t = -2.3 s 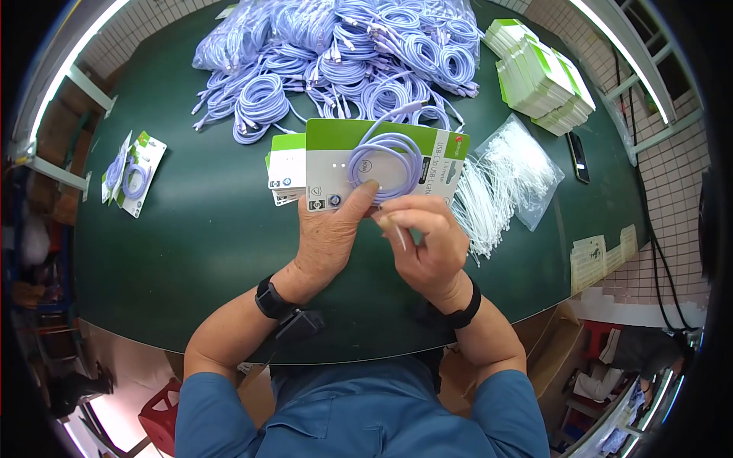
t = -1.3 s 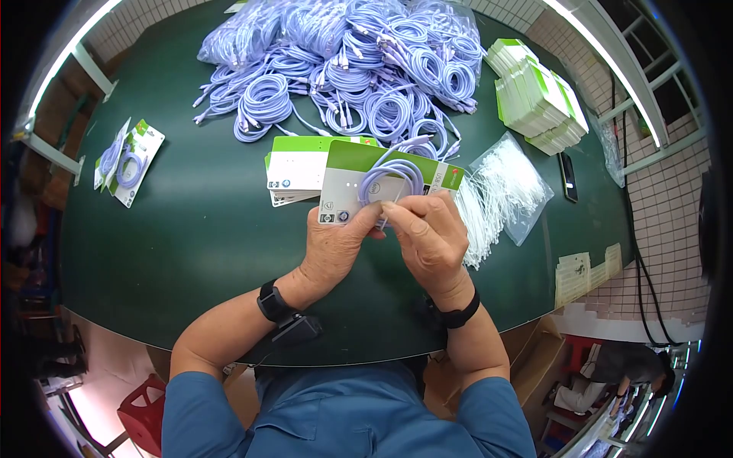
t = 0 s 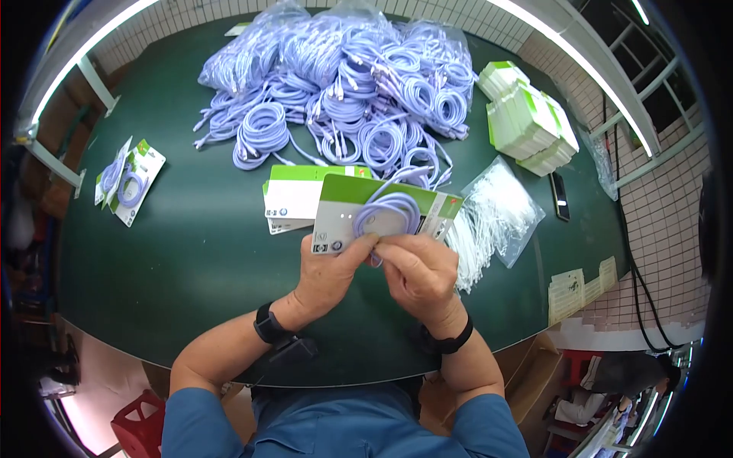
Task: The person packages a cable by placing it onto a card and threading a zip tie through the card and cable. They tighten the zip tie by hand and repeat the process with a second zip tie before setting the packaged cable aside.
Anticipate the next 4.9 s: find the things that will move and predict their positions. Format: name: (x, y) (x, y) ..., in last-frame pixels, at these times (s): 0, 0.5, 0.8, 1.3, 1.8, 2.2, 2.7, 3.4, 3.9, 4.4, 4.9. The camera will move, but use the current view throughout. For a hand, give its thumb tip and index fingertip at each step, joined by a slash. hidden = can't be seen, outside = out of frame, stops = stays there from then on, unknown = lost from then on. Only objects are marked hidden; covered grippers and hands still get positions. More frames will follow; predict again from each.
green and white packaging card: (386, 216) (386, 220) (382, 212) (405, 246) (405, 246) (405, 243) (365, 196) (365, 203) (381, 213) (372, 241) (358, 255)
coiled purple cable: (386, 219) (384, 221) (379, 216) (400, 250) (397, 249) (400, 247) (363, 197) (362, 202) (373, 212) (360, 245) (357, 257)
left hand: (373, 238)/(373, 231) (368, 237)/(371, 229) (365, 229)/(365, 216) (380, 260)/(383, 239) (383, 261)/(383, 236) (389, 259)/(385, 229) (353, 213)/(342, 189) (354, 218)/(347, 199) (367, 234)/(358, 206) (343, 227)/(353, 173) (344, 252)/(358, 229)
right hand: (387, 251)/(383, 246) (385, 254)/(381, 241) (416, 235)/(425, 224) (415, 279)/(408, 258) (403, 246)/(396, 224) (386, 252)/(392, 227) (406, 236)/(412, 236) (387, 246)/(388, 235) (433, 205)/(441, 182) (399, 231)/(403, 207) (372, 251)/(376, 236)

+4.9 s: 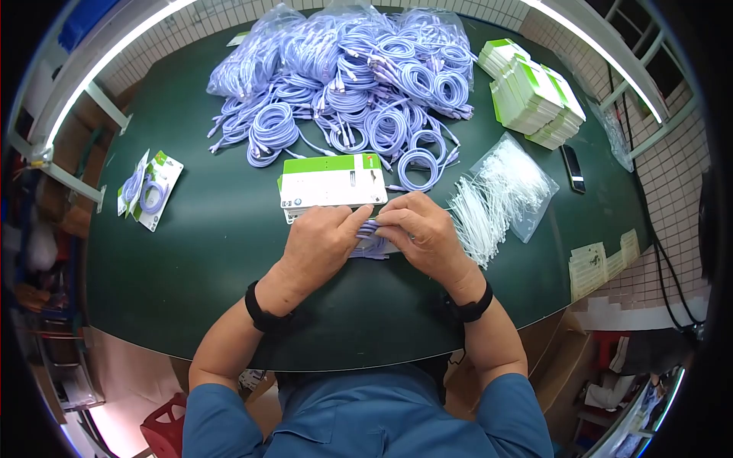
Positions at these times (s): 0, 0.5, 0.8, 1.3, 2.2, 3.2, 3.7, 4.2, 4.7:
green and white packaging card: (369, 235) (371, 232) (370, 244) (365, 230) (360, 231) (358, 231) (368, 227) (380, 243) (392, 254)
coiled purple cable: (368, 237) (371, 237) (367, 249) (369, 236) (363, 238) (359, 238) (364, 238) (374, 252) (387, 262)
white zip tie: hidden (365, 215) (364, 227) (358, 215) (349, 216) (352, 215) (358, 215) (371, 224) (384, 235)
white zip tie: hidden hidden hidden hidden hidden hidden (426, 210) (406, 208) (441, 200)
left hand: (356, 234)/(367, 210) (354, 237)/(358, 227) (354, 249)/(357, 236) (352, 236)/(356, 231) (347, 239)/(352, 233) (344, 242)/(347, 235) (344, 237)/(346, 233) (353, 250)/(356, 245) (366, 261)/(368, 256)
right hand: (382, 230)/(383, 214) (384, 232)/(389, 224) (382, 240)/(385, 233) (374, 246)/(381, 229) (377, 233)/(378, 228) (369, 239)/(372, 231) (440, 202)/(446, 191) (422, 215)/(427, 211) (441, 185)/(434, 180)

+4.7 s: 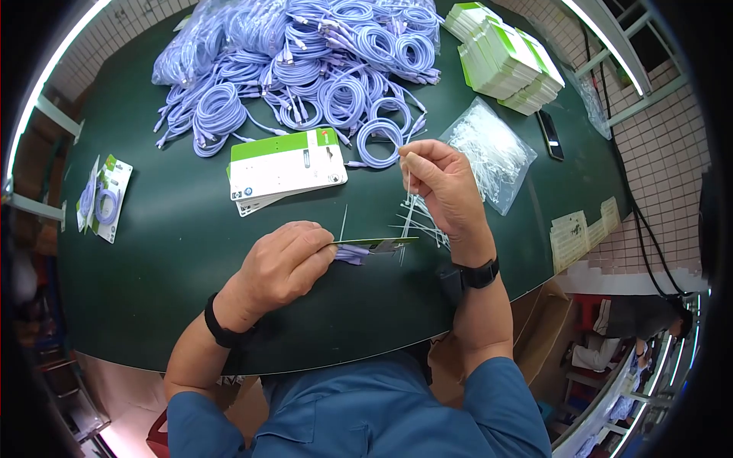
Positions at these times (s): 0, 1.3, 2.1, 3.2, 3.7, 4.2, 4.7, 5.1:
green and white packaging card: (355, 245) (357, 248) (356, 249) (351, 253) (326, 248) (326, 248) (331, 254) (331, 252)
coiled purple cable: (350, 254) (354, 257) (354, 256) (352, 261) (324, 248) (323, 250) (328, 256) (329, 255)
white zip tie: (408, 177) (352, 192) (348, 204) hidden (318, 204) (316, 193) (323, 211) (321, 214)
left hand: (327, 254)/(328, 251) (330, 257)/(333, 250) (330, 256)/(333, 249) (328, 254)/(327, 256) (315, 239)/(313, 226) stops
right hand: (407, 160)/(399, 155) (345, 195)/(346, 196) (339, 214)/(341, 212) (344, 237)/(335, 238) (333, 233)/(330, 217) (329, 233)/(327, 216) (327, 224)/(323, 212) (326, 209)/(330, 209)

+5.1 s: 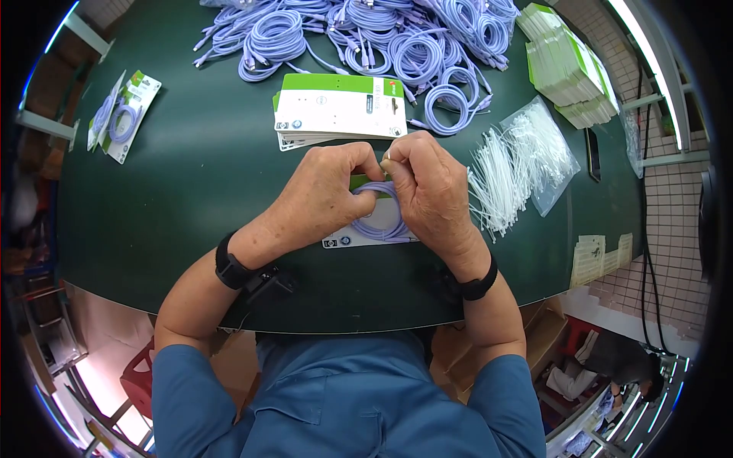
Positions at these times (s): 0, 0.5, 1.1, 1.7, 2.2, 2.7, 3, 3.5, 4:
white zip tie: (386, 164) (389, 165) (384, 168) (394, 220) (391, 194) (388, 188) (383, 193) stops
left hand: (367, 193)/(370, 179) (368, 196)/(374, 182) (369, 196)/(374, 179) (366, 188)/(383, 174) (364, 190)/(382, 177) (357, 183)/(379, 169) stops
right hand: (391, 160)/(398, 161) (394, 153)/(402, 154) (394, 161)/(389, 153) (392, 207)/(380, 193) (393, 214)/(386, 207) (392, 205)/(406, 195) (388, 202)/(411, 206) (384, 201)/(410, 211) (382, 197)/(401, 204)

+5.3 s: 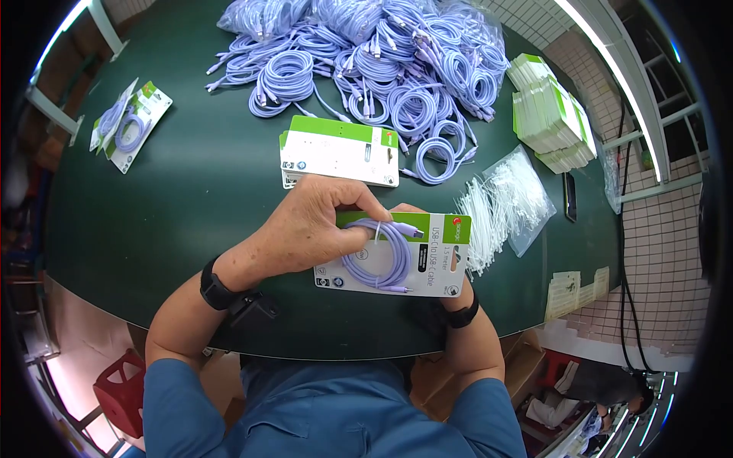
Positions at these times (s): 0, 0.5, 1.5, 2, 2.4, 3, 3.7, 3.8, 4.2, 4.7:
green and white packaging card: (392, 252) (392, 254) (399, 257) (398, 251) (394, 195) (392, 196) (417, 196) (417, 198) (415, 185) (412, 187)
coiled purple cable: (377, 253) (380, 259) (392, 262) (389, 259) (377, 208) (383, 217) (409, 216) (411, 217) (412, 202) (405, 203)
white zip tie: (378, 232) (397, 221) (394, 218) (391, 217) (361, 188) hidden hidden hidden hidden hidden
left hand: (356, 233)/(376, 223) (357, 246)/(388, 234) (381, 258)/(392, 245) (377, 260)/(390, 249) (365, 194)/(379, 171) (394, 207)/(408, 179) (410, 205)/(432, 180) (409, 204)/(426, 181) (410, 187)/(422, 169) (410, 188)/(416, 172)
right hand: (399, 267)/(386, 230) (408, 221)/(406, 220) (426, 241)/(430, 217) (395, 261)/(394, 247) (436, 198)/(478, 156) (396, 218)/(392, 184) (417, 205)/(425, 170) (428, 206)/(450, 167) (424, 190)/(435, 170) (427, 188)/(433, 171)

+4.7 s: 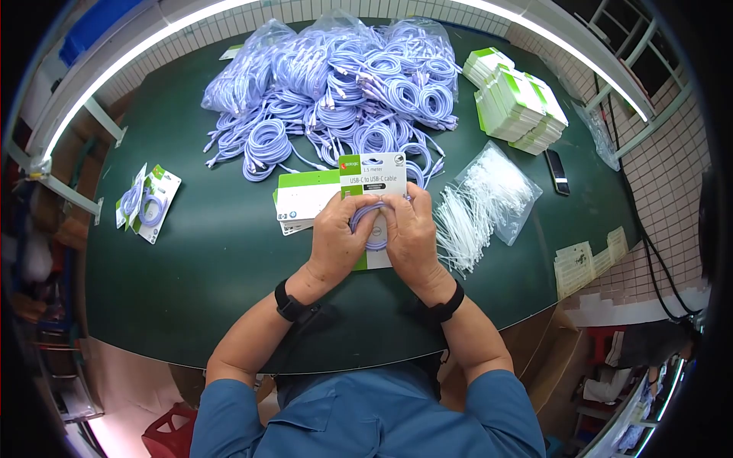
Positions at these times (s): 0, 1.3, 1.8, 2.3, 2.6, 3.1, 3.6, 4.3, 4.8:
green and white packaging card: (373, 212) (388, 206) (385, 213) (391, 204) (371, 212) (375, 242) (360, 225) (370, 233) (338, 202)
coiled purple cable: (371, 226) (383, 221) (379, 226) (383, 221) (359, 221) (372, 250) (366, 228) (373, 240) (342, 209)
left hand: (373, 212)/(373, 199) (377, 214)/(370, 200) (373, 212)/(368, 202) (377, 228)/(378, 212) (345, 218)/(347, 194) (354, 235)/(375, 202) (356, 217)/(336, 187) (365, 232)/(360, 215) (328, 203)/(322, 188)
right hand: (387, 209)/(386, 194) (392, 206)/(401, 202) (386, 210)/(398, 207) (394, 210)/(415, 184) (408, 201)/(447, 161) (372, 245)/(371, 217) (378, 234)/(381, 213) (382, 217)/(374, 206) (438, 223)/(437, 214)

